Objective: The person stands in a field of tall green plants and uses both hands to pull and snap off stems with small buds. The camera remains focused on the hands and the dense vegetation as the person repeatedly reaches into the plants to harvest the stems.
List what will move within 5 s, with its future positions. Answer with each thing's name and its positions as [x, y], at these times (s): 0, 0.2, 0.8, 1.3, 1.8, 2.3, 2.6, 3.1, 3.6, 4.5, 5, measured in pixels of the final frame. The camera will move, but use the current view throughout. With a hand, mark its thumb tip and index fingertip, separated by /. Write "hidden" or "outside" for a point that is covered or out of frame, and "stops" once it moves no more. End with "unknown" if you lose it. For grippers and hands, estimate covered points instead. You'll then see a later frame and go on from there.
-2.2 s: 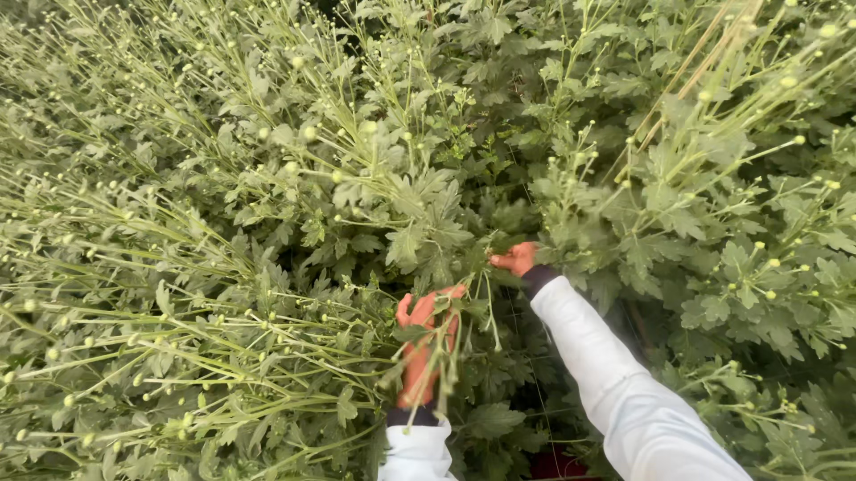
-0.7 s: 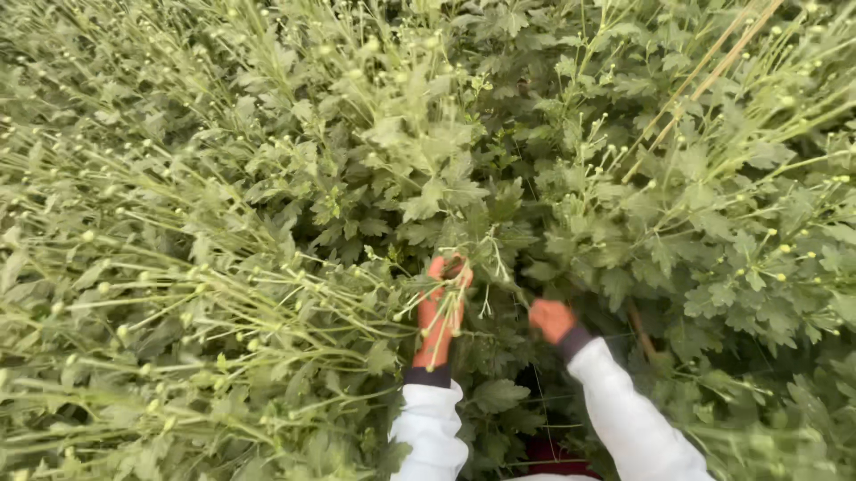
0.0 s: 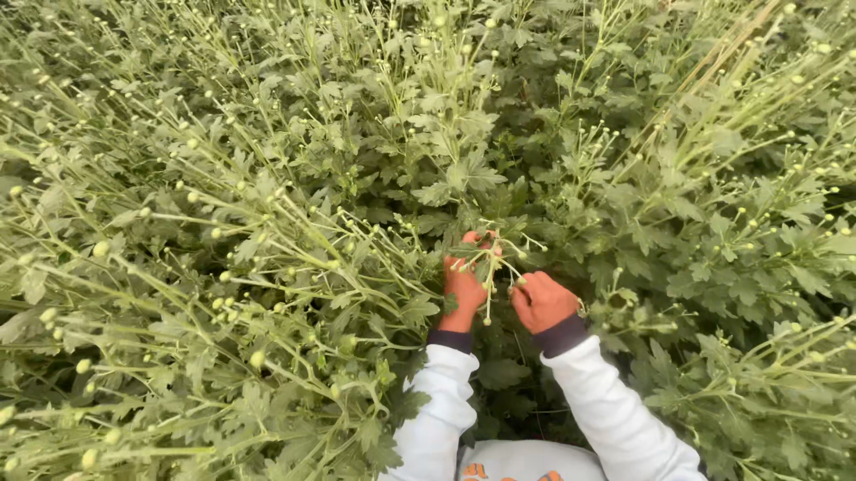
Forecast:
leafy green stem with buds: [490, 257] [495, 256] [514, 271] [527, 276] [541, 276] [506, 153] hidden hidden hidden hidden hidden
leafy green stem with buds: hidden hidden hidden hidden hidden hidden [582, 180] [564, 78] [519, 91] [609, 39] [568, 16]
branching green stem with buds: hidden hidden hidden hidden hidden hidden hidden [390, 290] [443, 290] [421, 297] [420, 288]
left hand: [498, 265]/[486, 246] [506, 257]/[495, 247] [518, 271]/[509, 252] [522, 277]/[519, 257] [522, 294]/[525, 268] [532, 280]/[476, 218] [518, 269]/[484, 234] [503, 288]/[469, 258] [562, 333]/[551, 295] [532, 326]/[501, 280] [531, 325]/[500, 280]
right hand: [514, 290]/[523, 295] [533, 292]/[537, 299] [563, 265]/[566, 269] [543, 244]/[547, 245] [536, 260]/[541, 252] [625, 213]/[639, 182] [545, 255]/[541, 254] [522, 154]/[548, 131] [469, 185]/[468, 159] [573, 88]/[578, 76] [554, 72]/[560, 48]

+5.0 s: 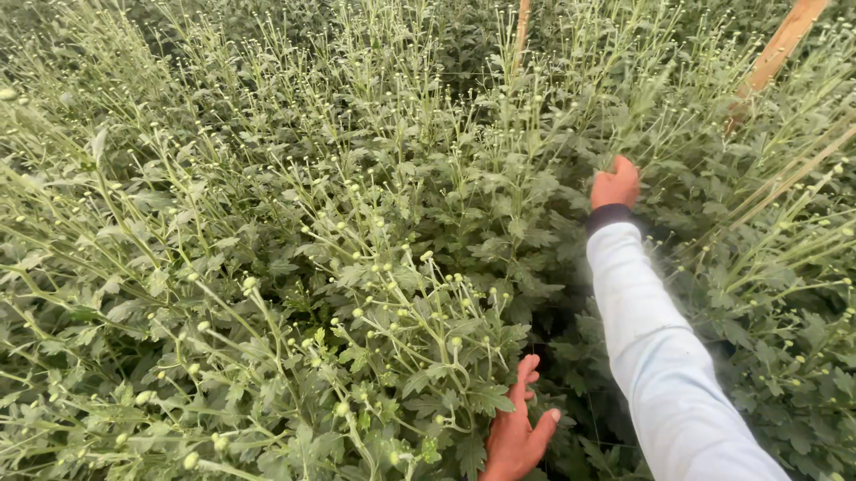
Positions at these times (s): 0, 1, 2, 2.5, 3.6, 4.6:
leafy green stem with buds: [629, 134] [637, 166] [636, 168] [643, 181] hidden hidden
branching green stem with buds: [455, 347] [457, 355] [458, 348] [498, 356] hidden [486, 295]
left hand: [555, 407]/[532, 356] [556, 420]/[535, 368] [556, 422]/[529, 368] outside/[602, 458] outside [469, 376]/[442, 363]
right hand: [610, 178]/[619, 158] [609, 200]/[615, 205] [608, 201]/[606, 198] [642, 201]/[637, 201] unknown

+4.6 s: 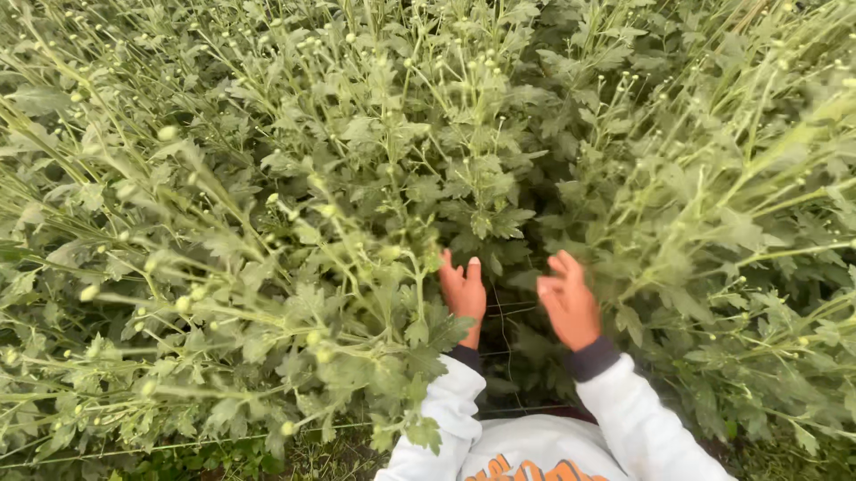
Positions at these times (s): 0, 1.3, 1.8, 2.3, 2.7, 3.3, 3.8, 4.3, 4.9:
branching green stem with buds: [479, 174] [494, 218] [514, 225] [516, 205] [519, 221] [501, 248] [507, 256] [506, 263] [509, 270]
left hand: [476, 259]/[444, 255] [504, 254]/[467, 247] [510, 258]/[489, 247] [488, 253]/[487, 228] [488, 254]/[489, 241] [492, 269]/[502, 266] [488, 272]/[500, 272] [497, 279]/[506, 277] [503, 284]/[511, 282]
right hand: [542, 288]/[564, 250] [503, 274]/[512, 256] [499, 286]/[495, 268] [515, 372]/[499, 368] [500, 312]/[494, 303] [511, 286]/[523, 275] [529, 300]/[530, 279] [525, 296]/[527, 290] [517, 303]/[522, 293]

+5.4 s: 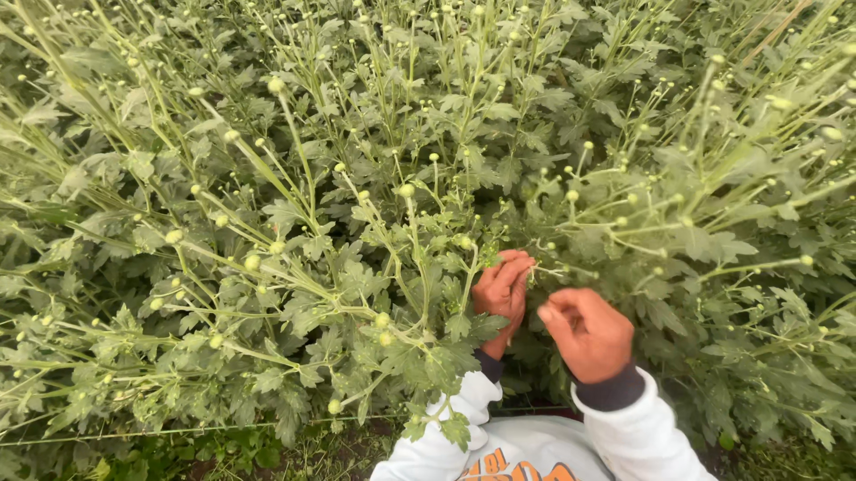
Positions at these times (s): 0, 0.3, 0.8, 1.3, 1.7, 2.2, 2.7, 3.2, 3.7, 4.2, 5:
branching green stem with buds: [548, 247] [556, 257] [549, 261] [547, 261] [532, 250] [535, 251] [519, 230] [498, 237] [522, 245] [559, 250] [565, 257]
left hand: [528, 269]/[533, 262] [536, 277]/[543, 272] [530, 274]/[542, 276] [527, 273]/[537, 275] [515, 267]/[520, 267] [533, 280]/[530, 265] [508, 269]/[517, 261] [488, 259]/[479, 247] [502, 268]/[489, 254] [533, 273]/[528, 253] [545, 274]/[542, 272]
right hand: [547, 307]/[554, 307] [552, 288]/[558, 295] [555, 281]/[546, 273] [546, 279]/[539, 271] [566, 296]/[570, 291] [541, 264]/[551, 255] [533, 282]/[540, 274] [538, 241]/[551, 212] [582, 228]/[576, 232] [597, 268]/[618, 269] [630, 273]/[624, 263]

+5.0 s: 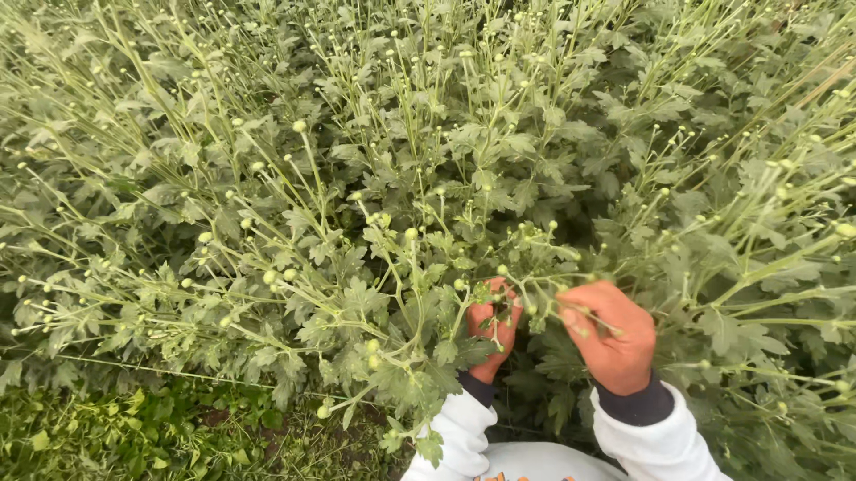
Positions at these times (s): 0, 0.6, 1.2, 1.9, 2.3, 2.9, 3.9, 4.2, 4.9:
branching green stem with buds: [528, 283] [530, 287] [522, 293] [527, 301] [526, 307] [530, 310] [552, 292] [556, 296] [549, 303]
left hand: [516, 296]/[516, 294] [513, 303]/[509, 313] [524, 292]/[514, 281] [521, 307]/[529, 295] [507, 330]/[531, 301] [529, 326]/[544, 302] [544, 297]/[550, 281] [559, 306]/[547, 279] [544, 306]/[551, 300]
right hand: [567, 308]/[564, 297] [588, 330]/[585, 353] [556, 299]/[554, 286] [565, 304]/[574, 282] [599, 295]/[594, 307] [567, 301]/[562, 298] [582, 315]/[575, 321] [596, 302]/[601, 294] [601, 297]/[589, 314]

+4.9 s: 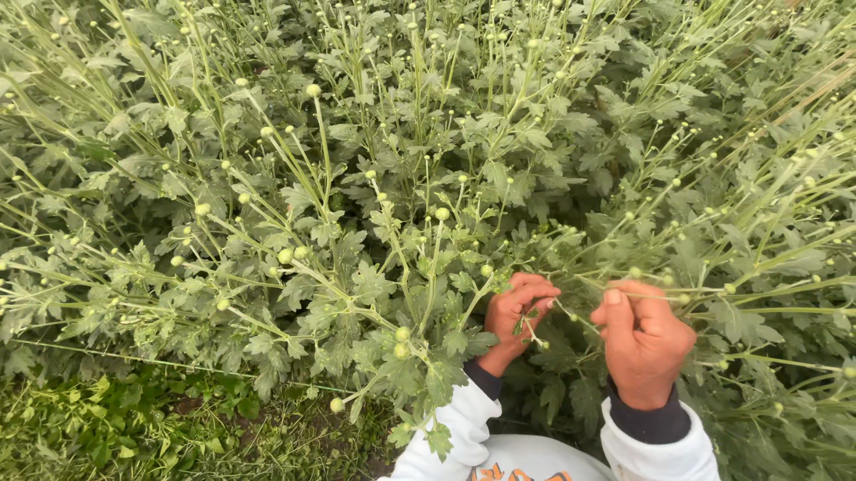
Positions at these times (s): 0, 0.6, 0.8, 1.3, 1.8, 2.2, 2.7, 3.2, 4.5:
branching green stem with buds: [559, 297] [552, 288] [526, 263] [472, 279] [503, 304] [495, 301] [519, 322] stops
left hand: [553, 299]/[558, 293] [554, 293]/[559, 286] [529, 275]/[526, 261] [456, 280]/[465, 281] [509, 310]/[511, 284] [495, 302]/[492, 294] [521, 338]/[523, 314] [528, 338]/[529, 322] [522, 339]/[527, 324]
right hand: [617, 293]/[603, 310] [588, 318]/[575, 328] [557, 320]/[553, 351] [526, 330]/[519, 314] [520, 291]/[516, 275] [518, 298]/[523, 302] [552, 284]/[552, 276] [558, 266]/[558, 267] [550, 286]/[548, 287]

